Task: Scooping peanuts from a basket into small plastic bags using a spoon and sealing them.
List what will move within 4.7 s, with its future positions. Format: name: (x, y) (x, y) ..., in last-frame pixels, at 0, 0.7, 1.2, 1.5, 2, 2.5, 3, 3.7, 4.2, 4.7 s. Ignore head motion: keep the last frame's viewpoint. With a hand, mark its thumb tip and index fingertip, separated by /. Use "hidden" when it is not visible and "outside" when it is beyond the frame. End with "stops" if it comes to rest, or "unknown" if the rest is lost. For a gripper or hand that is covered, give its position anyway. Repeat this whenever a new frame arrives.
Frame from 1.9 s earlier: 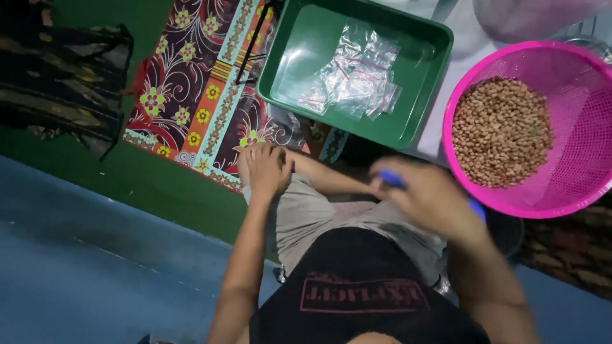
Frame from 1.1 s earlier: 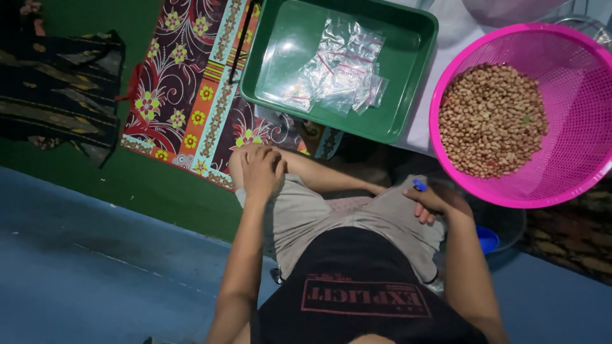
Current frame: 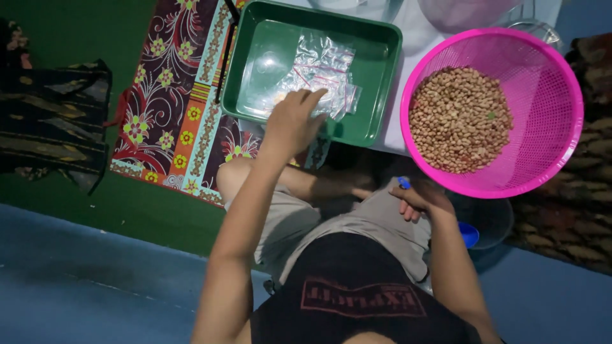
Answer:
blue plastic spoon: (440, 212) (442, 212) (440, 211) (429, 223) (376, 219) (374, 213) (359, 202) stops
small clear zip bag: hidden (311, 98) (315, 98) (318, 123) (329, 180) (340, 181) (333, 196) (334, 193) (331, 189) (335, 192)
left hand: (324, 114)/(327, 91) (309, 107)/(309, 107) (310, 93)/(310, 97) (315, 125)/(317, 122) (317, 196)/(324, 190) (323, 198)/(331, 191) (325, 201)/(329, 189) (327, 202)/(326, 197) (331, 210)/(327, 203) (327, 200)/(327, 191)
right hand: (392, 193)/(402, 212) (391, 190)/(403, 211) (391, 191)/(404, 210) (381, 210)/(391, 212) (347, 199)/(346, 174) (351, 189)/(353, 178) (339, 202)/(337, 197) (337, 206)/(343, 199) stops

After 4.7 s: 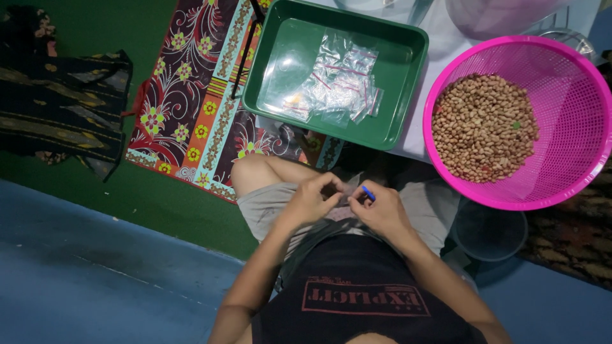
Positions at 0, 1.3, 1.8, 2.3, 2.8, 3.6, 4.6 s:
blue plastic spoon: (373, 198) (387, 205) (377, 198) (383, 213) (380, 199) (390, 205) (493, 174)
small clear zip bag: (348, 189) (347, 187) (343, 182) (341, 183) (347, 185) (348, 194) (316, 184)
left hand: (340, 197)/(340, 188) (339, 203)/(345, 203) (341, 201)/(344, 199) (342, 196)/(349, 192) (343, 197)/(347, 194) (345, 200)/(346, 204) (313, 182)/(315, 170)
right hand: (350, 203)/(354, 200) (354, 204)/(361, 201) (351, 201)/(356, 196) (350, 199)/(355, 193) (353, 196)/(356, 192) (356, 201)/(359, 199) (566, 201)/(529, 177)

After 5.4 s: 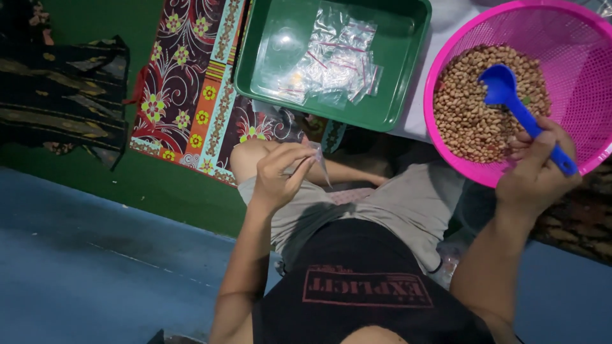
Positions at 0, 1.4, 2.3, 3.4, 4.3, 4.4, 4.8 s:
blue plastic spoon: (524, 117) (532, 112) (518, 114) (533, 112) (504, 123) (495, 125) (423, 134)
small clear zip bag: (319, 162) (321, 164) (320, 166) (320, 166) (335, 141) stops
left hand: (313, 161)/(314, 151) (314, 163)/(316, 154) (315, 165)/(316, 154) (314, 165)/(317, 155) (333, 146)/(334, 137) (331, 147)/(333, 135) (335, 138)/(319, 122)
right hand: (550, 134)/(540, 119) (552, 138)/(546, 120) (539, 131)/(533, 117) (552, 134)/(545, 119) (562, 164)/(552, 141) (551, 161)/(543, 142) (469, 171)/(466, 149)

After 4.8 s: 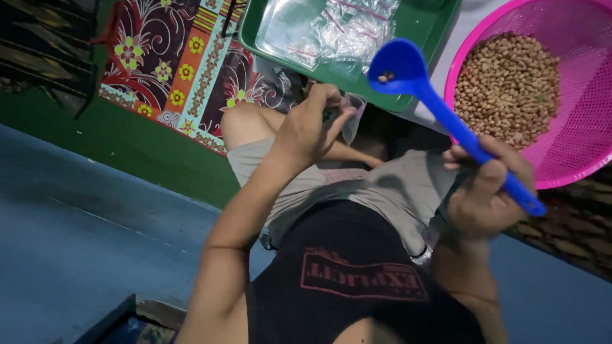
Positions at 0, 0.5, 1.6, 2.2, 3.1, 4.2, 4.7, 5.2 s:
blue plastic spoon: (449, 120) (399, 143) (406, 165) (407, 167) (404, 171) (402, 167) (523, 183) outside
small clear zip bag: (351, 117) (351, 113) (369, 151) (369, 154) (368, 160) (361, 166) hidden hidden
left hand: (350, 115)/(337, 94) (349, 110)/(335, 98) (364, 152)/(364, 146) (358, 148)/(368, 138) (362, 156)/(363, 153) (355, 160)/(357, 156) (320, 191)/(320, 182) (303, 215)/(298, 219)
right hand: (495, 163)/(491, 141) (403, 187)/(405, 172) (376, 155)/(375, 150) (371, 157)/(374, 151) (372, 158)/(373, 156) (364, 168)/(366, 164) outside outside

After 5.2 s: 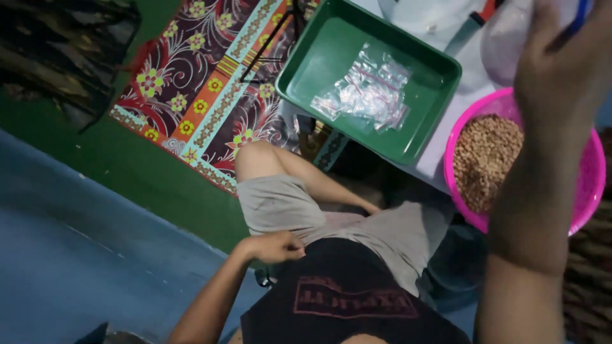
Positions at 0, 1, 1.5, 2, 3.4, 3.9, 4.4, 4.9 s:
blue plastic spoon: (580, 17) (434, 252) (434, 252) hidden (405, 234) (401, 240) (393, 223) (398, 227)
small clear zip bag: hidden hidden hidden hidden (371, 157) (370, 213) (364, 211) (357, 215)
left hand: (299, 256)/(293, 260) (390, 266)/(431, 252) outside (449, 203)/(465, 186) (372, 158)/(371, 155) (360, 214)/(364, 207) (354, 217)/(361, 194) (351, 215)/(356, 207)
right hand: (550, 5)/outside (401, 225)/(408, 240) (396, 224)/(402, 246) (401, 220)/(403, 243) (386, 233)/(384, 225) (380, 219)/(377, 214) (369, 216)/(368, 210) (363, 217)/(364, 211)

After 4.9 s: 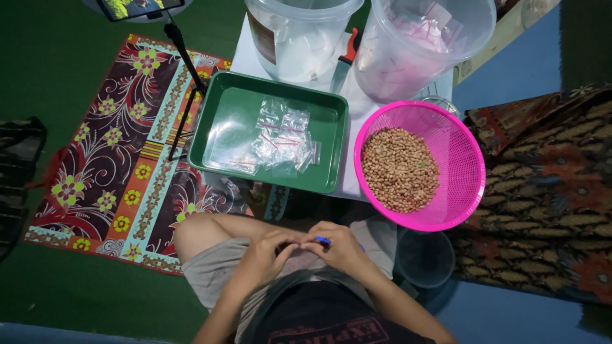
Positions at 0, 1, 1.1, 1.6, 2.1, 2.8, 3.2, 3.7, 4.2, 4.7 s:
blue plastic spoon: (338, 246) (341, 245) (343, 247) (366, 246) (430, 174) (407, 178) (411, 180) (359, 194) (351, 211) (345, 250)
small clear zip bag: (299, 247) (303, 239) (301, 238) (296, 238) (276, 214) (293, 198) (294, 195) (298, 187) (299, 183) (318, 243)
left hand: (294, 249)/(296, 241) (297, 251)/(297, 240) (297, 251)/(300, 251) (297, 246)/(297, 240) (268, 228)/(274, 213) (287, 207)/(291, 198) (290, 199)/(293, 192) (294, 190)/(286, 183) (297, 187)/(295, 178) (316, 245)/(308, 242)
right hand: (305, 247)/(304, 241) (308, 244)/(314, 243) (308, 247)/(316, 245) (351, 214)/(343, 220) (455, 188)/(447, 178) (423, 192)/(418, 183) (436, 197)/(430, 187) (385, 219)/(379, 203) (368, 250)/(363, 231) (315, 250)/(314, 235)

